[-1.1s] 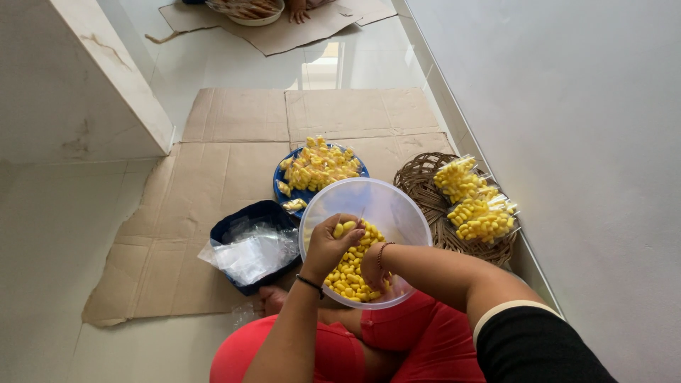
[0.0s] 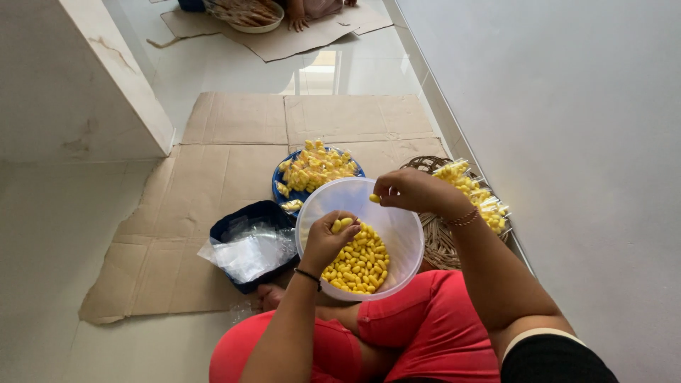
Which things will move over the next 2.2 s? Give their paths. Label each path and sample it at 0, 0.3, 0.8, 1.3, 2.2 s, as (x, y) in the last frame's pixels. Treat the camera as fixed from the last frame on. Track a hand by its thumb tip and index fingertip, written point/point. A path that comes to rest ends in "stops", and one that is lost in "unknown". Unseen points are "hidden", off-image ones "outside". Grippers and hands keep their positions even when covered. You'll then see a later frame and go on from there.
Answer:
yellow snack puff: (375, 198) (371, 213) (369, 223) (364, 223) hidden
left hand: (361, 229)/(356, 220) (367, 233)/(362, 223) (369, 237)/(365, 226) (376, 231)/(371, 223) (363, 224)/(363, 220)
right hand: (383, 203)/(378, 201) (385, 214)/(381, 209) (382, 217)/(381, 214) (354, 210)/(366, 201) (357, 216)/(355, 213)

